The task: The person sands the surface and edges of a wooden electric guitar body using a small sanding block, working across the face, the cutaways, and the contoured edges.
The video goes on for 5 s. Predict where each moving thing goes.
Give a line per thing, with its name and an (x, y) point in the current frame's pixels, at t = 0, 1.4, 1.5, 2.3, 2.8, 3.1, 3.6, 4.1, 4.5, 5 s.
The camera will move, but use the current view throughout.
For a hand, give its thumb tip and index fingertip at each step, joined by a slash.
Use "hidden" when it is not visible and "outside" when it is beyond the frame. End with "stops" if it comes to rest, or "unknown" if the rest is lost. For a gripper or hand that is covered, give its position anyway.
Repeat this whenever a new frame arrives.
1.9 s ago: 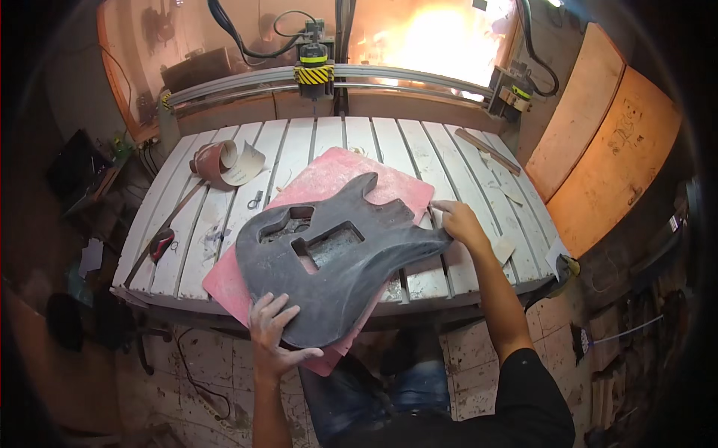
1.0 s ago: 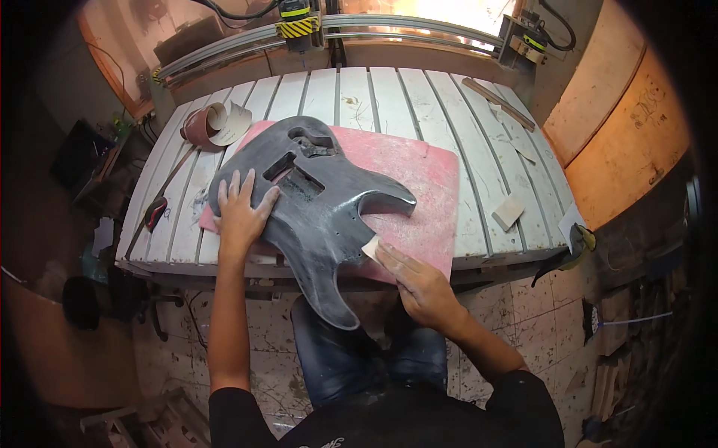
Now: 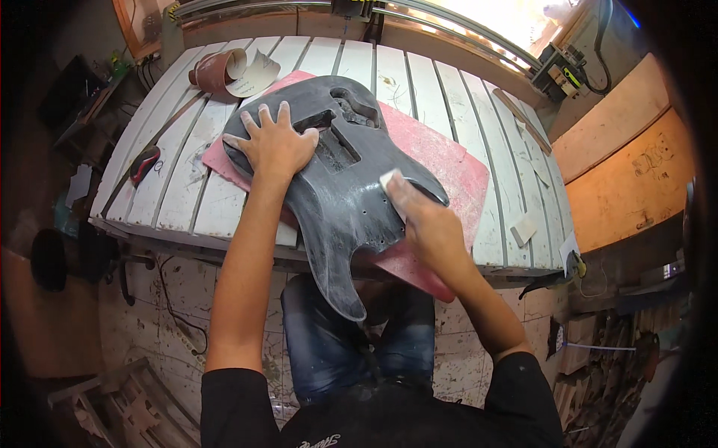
dark grey electric guitar body: (334, 177) (335, 176) (336, 175) (330, 178) (328, 178) (323, 179) (315, 177) (308, 177) (306, 177) (312, 178)
small white sanding block: (392, 181) (341, 235) (333, 254) (344, 241) (333, 270) (338, 251) (334, 283) (338, 311) (337, 305) (325, 255)
left hand: (307, 135)/(279, 105) (306, 132)/(279, 105) (307, 132)/(279, 105) (301, 129)/(274, 104) (300, 129)/(272, 103) (297, 129)/(271, 102) (292, 127)/(267, 102) stops
right hand: (407, 214)/(385, 185) (380, 259)/(351, 229) (376, 273)/(342, 246) (365, 283)/(340, 253) (372, 297)/(342, 273) (366, 302)/(344, 270) (359, 321)/(340, 292) (369, 339)/(346, 322) (367, 330)/(348, 315) (345, 291)/(329, 267)

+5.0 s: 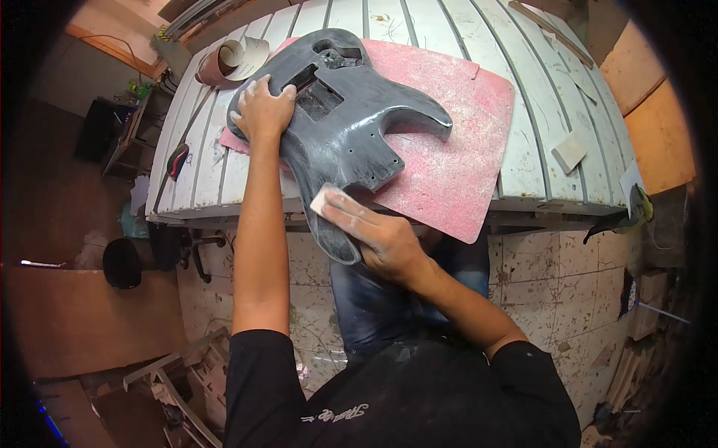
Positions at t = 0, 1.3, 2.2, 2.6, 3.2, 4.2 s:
dark grey electric guitar body: (329, 130) (317, 123) (327, 113) (338, 110) (358, 110) (360, 107)
small white sanding block: (324, 200) (439, 222) (499, 207) (516, 178) (491, 169) (470, 192)
pink foam mat: (376, 134) (376, 134) (359, 113) (367, 105) (385, 103) (385, 103)
left hand: (291, 88)/(263, 76) (370, 175)/(342, 139) (451, 237)/(440, 193) (449, 201)/(448, 139) (441, 202)/(438, 139) (440, 204)/(432, 139)
right hand: (356, 235)/(325, 212) (448, 248)/(438, 214) (500, 236)/(501, 198) (509, 207)/(517, 167) (487, 213)/(492, 174) (497, 225)/(485, 190)

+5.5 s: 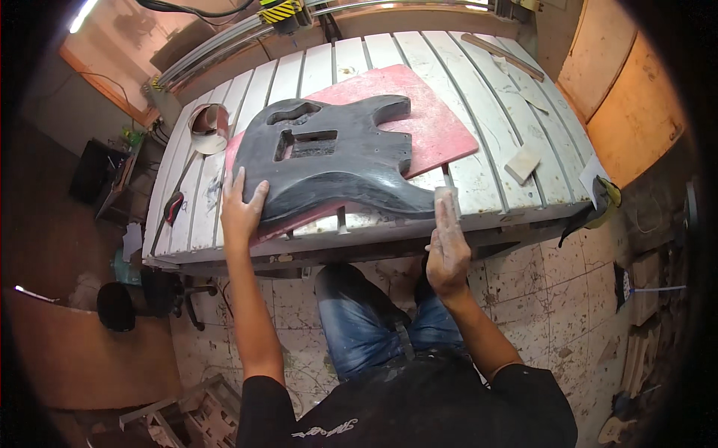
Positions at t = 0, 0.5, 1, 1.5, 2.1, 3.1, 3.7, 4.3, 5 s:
dark grey electric guitar body: (325, 157) (327, 171) (331, 170) (337, 187) (345, 189) (344, 191) (341, 198) (348, 191) (367, 158)
small white sanding block: (445, 200) (467, 153) (481, 120) (503, 130) (436, 176) (359, 238) (392, 210) (496, 142) (391, 248)
pink foam mat: (348, 146) (333, 165) (349, 165) stops
left hand: (265, 183)/(241, 170) (322, 257)/(279, 230) (292, 254)/(286, 211) (310, 280)/(293, 263) (306, 276)/(302, 267) (312, 279)/(300, 260) (323, 281)/(310, 263) (334, 286)/(310, 265) (389, 244)/(375, 213)
right hand: (441, 231)/(440, 197) (460, 182)/(459, 145) (474, 147)/(475, 121) (504, 153)/(503, 125) (448, 222)/(427, 186) (392, 280)/(357, 250) (401, 279)/(370, 241) (492, 183)/(486, 144) (412, 273)/(393, 244)

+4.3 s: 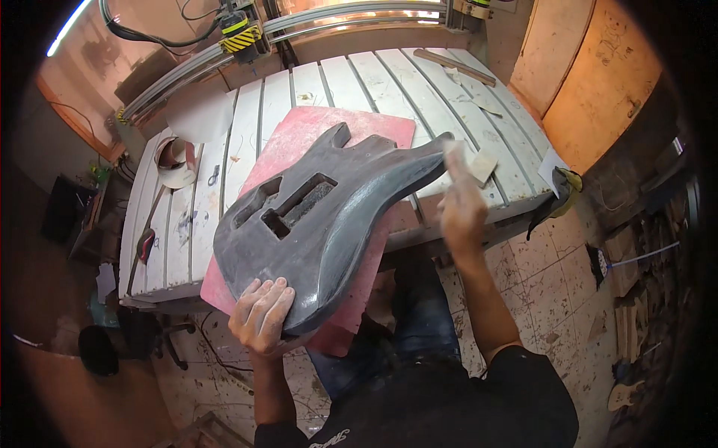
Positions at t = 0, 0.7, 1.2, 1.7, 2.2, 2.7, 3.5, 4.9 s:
dark grey electric guitar body: (316, 215) (331, 182) (329, 182) (329, 179) (332, 178) (331, 182) (330, 179) (340, 177)
small white sanding block: (453, 152) (364, 265) (386, 230) (350, 269) (362, 242) (362, 193) (366, 197) (395, 235)
pink foam mat: (311, 221) (311, 221) (311, 221) (311, 221) (311, 221) (311, 221) (311, 221) (328, 199)
left hand: (314, 308)/(288, 290) (361, 261)/(345, 234) (360, 258)/(341, 227) (351, 258)/(334, 228) (336, 272)/(324, 231) (304, 271)/(289, 223) (309, 274)/(287, 225) (324, 261)/(297, 204)
right hand: (453, 191)/(444, 155) (387, 286)/(365, 261) (386, 271)/(370, 245) (374, 291)/(352, 267) (385, 266)/(360, 247) (386, 209)/(357, 193) (393, 222)/(361, 205) (395, 276)/(384, 243)

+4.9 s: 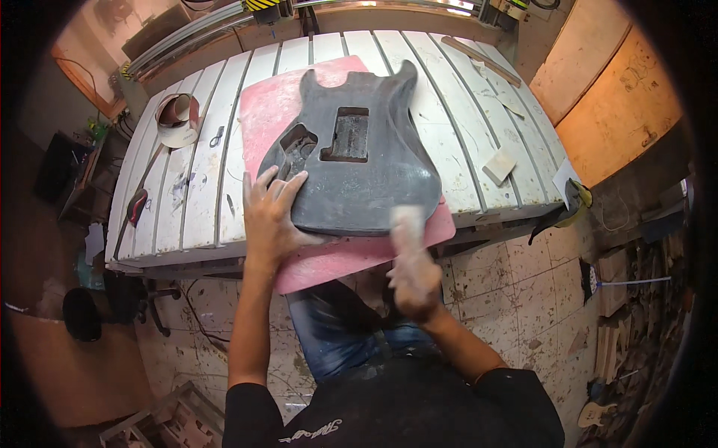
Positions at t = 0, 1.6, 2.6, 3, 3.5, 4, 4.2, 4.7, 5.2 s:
dark grey electric guitar body: (353, 151) (353, 153) (338, 155) (341, 154) (343, 153) (342, 156) (343, 154) (338, 159) (331, 158)
small white sanding block: (406, 221) (417, 199) (430, 190) (409, 213) (403, 233) (435, 212) (383, 239) (425, 211) (434, 199)
pink foam mat: (339, 174) (326, 186) (332, 194) (332, 194) (332, 194) (332, 194) (332, 194) (332, 202) (329, 200)
left hand: (325, 239)/(303, 175) (355, 252)/(346, 203) (368, 241)/(358, 195) (366, 243)/(358, 196) (367, 243)/(357, 197) (368, 244)/(355, 196) (369, 242)/(356, 196) (385, 236)/(372, 188) (289, 225)/(258, 174)
right hand: (401, 263)/(394, 228) (402, 246)/(392, 212) (431, 215)/(429, 187) (412, 240)/(418, 209) (408, 262)/(416, 228) (421, 249)/(427, 213) (395, 265)/(393, 232) (413, 244)/(412, 210) (424, 232)/(434, 195)

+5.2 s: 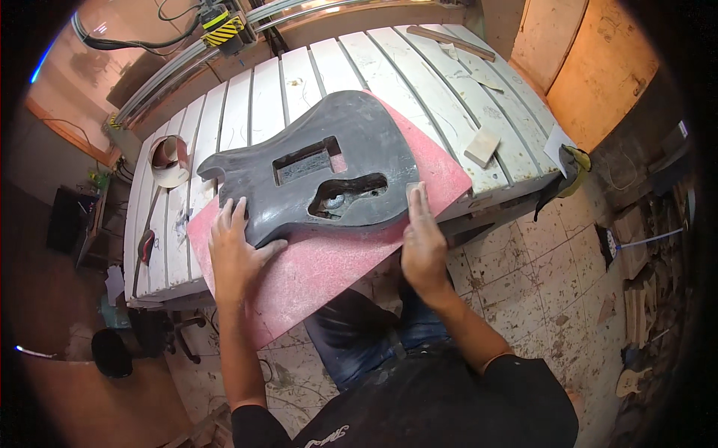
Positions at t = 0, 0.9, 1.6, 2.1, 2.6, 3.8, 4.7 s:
dark grey electric guitar body: (312, 174) (314, 189) (319, 186) (320, 181) (329, 187) (325, 190) (321, 177)
small white sanding block: (416, 195) (395, 202) (422, 170) (400, 175) (382, 209) (423, 176) (358, 214)
pink foam mat: (322, 213) (330, 227) (335, 221) stops
left hand: (284, 243)/(247, 201) (323, 286)/(284, 236) (328, 287)/(291, 231) (330, 280)/(293, 224) (354, 290)/(317, 233) (363, 292)/(321, 235) (315, 278)/(293, 232)
right hand: (413, 229)/(415, 191) (399, 239)/(388, 198) (413, 210)/(408, 172) (398, 220)/(396, 177) (392, 244)/(373, 207) (431, 213)/(418, 176) (382, 234)/(368, 201)

